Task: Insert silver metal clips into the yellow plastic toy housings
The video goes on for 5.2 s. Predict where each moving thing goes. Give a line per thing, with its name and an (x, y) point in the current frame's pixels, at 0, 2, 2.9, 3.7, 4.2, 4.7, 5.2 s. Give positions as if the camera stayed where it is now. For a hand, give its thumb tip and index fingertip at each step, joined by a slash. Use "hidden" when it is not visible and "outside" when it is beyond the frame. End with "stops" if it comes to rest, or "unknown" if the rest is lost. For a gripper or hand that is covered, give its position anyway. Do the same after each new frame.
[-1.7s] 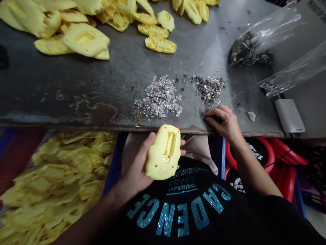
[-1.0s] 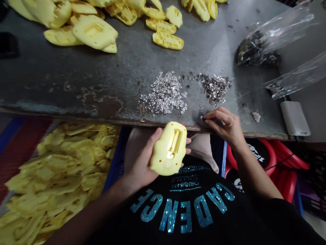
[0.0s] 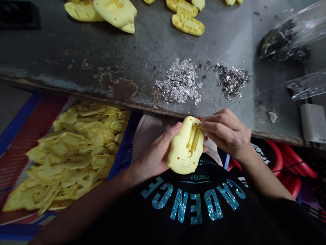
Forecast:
yellow plastic toy housing: (186, 146) hidden (185, 139) (190, 140) (191, 139) (173, 125) (162, 118)
right hand: (203, 133)/(195, 129) (210, 111)/(208, 112) (200, 135)/(198, 133) (206, 131)/(202, 124) (196, 135)/(197, 115) (202, 109)/(200, 99) (216, 110)/(213, 111)

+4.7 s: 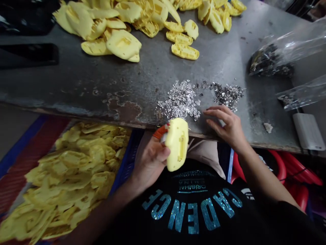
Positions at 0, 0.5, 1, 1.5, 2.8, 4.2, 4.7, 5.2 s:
yellow plastic toy housing: (177, 144) (166, 138) (172, 141) (176, 142) (191, 156) (170, 143) hidden hidden
yellow plastic toy housing: (185, 52) (185, 52) (185, 52) (185, 52) (185, 52) (185, 52) (185, 52) (162, 115)
small silver metal clip: hidden hidden (203, 132) (204, 134) (194, 144) hidden hidden hidden
left hand: (173, 148)/(175, 129) (158, 136)/(169, 125) (165, 138)/(174, 127) (171, 141)/(175, 127) (182, 147)/(191, 137) (168, 148)/(172, 142) unknown
right hand: (202, 125)/(199, 116) (215, 124)/(212, 125) (205, 135)/(202, 133) (205, 136)/(205, 133) (196, 143)/(191, 141) (177, 139)/(168, 120) (180, 55)/(182, 48) (180, 120)/(173, 104)

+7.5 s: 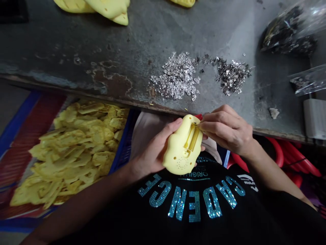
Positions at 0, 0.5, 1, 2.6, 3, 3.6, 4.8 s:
yellow plastic toy housing: (183, 145) (182, 145) (182, 143) (182, 136) (138, 111) (156, 120) (173, 128)
left hand: (184, 117)/(200, 123) (182, 117)/(200, 126) (180, 137)/(187, 120) unknown
right hand: (202, 135)/(195, 132) (203, 131)/(196, 126) (195, 132)/(195, 122) (194, 129)/(193, 121) (192, 103)/(191, 102) (210, 106)/(208, 108) (208, 120)/(208, 122)

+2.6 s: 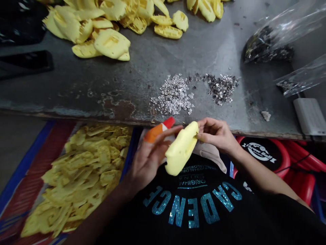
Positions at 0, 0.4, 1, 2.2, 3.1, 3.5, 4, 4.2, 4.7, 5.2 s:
yellow plastic toy housing: (182, 148) (143, 132) (158, 137) (173, 142) (186, 150) (184, 149) (184, 147) (182, 144) (172, 134) (164, 133)
right hand: (192, 141)/(191, 133) (188, 116)/(188, 116) (206, 117)/(204, 119) (205, 129)/(206, 131) (190, 141)/(193, 142) (194, 137)/(193, 136) (185, 144)/(182, 125) (187, 140)/(184, 122) (193, 99)/(190, 94) (203, 108)/(201, 109)

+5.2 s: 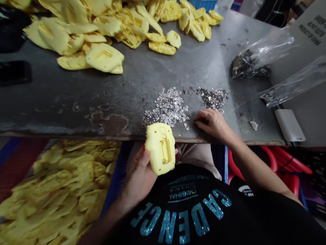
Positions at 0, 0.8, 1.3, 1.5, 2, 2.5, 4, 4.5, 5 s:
yellow plastic toy housing: (160, 148) (175, 154) (176, 165) (178, 166) (178, 163) (178, 163) hidden hidden hidden
yellow plastic toy housing: (162, 48) (162, 48) (162, 48) (162, 48) (162, 48) (162, 48) (162, 48) (159, 55) (176, 180)
small silver metal clip: hidden (189, 143) (180, 156) (180, 156) (184, 154) (183, 155) hidden hidden hidden
left hand: (149, 146)/(162, 139) (162, 149)/(179, 143) (162, 157)/(182, 150) (165, 157)/(183, 151) (162, 154)/(183, 149) (164, 158)/(181, 147) unknown
right hand: (198, 120)/(196, 121) (192, 146)/(193, 144) (185, 162)/(182, 162) (185, 165)/(183, 163) (195, 156)/(186, 159) (192, 157)/(184, 157) (160, 53)/(162, 45) (166, 70)/(168, 63) (192, 175)/(184, 165)

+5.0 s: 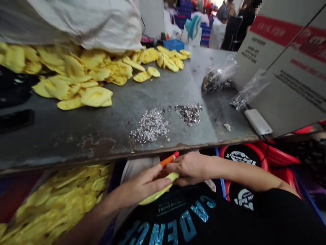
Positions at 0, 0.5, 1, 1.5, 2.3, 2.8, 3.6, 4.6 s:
yellow plastic toy housing: (159, 189) (156, 172) (158, 167) (157, 167) (160, 176) (160, 175) (163, 177) (166, 178)
small silver metal clip: hidden hidden hidden (185, 136) (165, 154) (168, 155) (169, 156) (172, 156)
right hand: (175, 182)/(168, 174) (200, 124)/(198, 121) (198, 131)/(196, 132) (187, 137)/(188, 138) (172, 160)/(166, 157) (175, 158)/(166, 156) (173, 157)/(169, 156) (174, 155)/(176, 156)

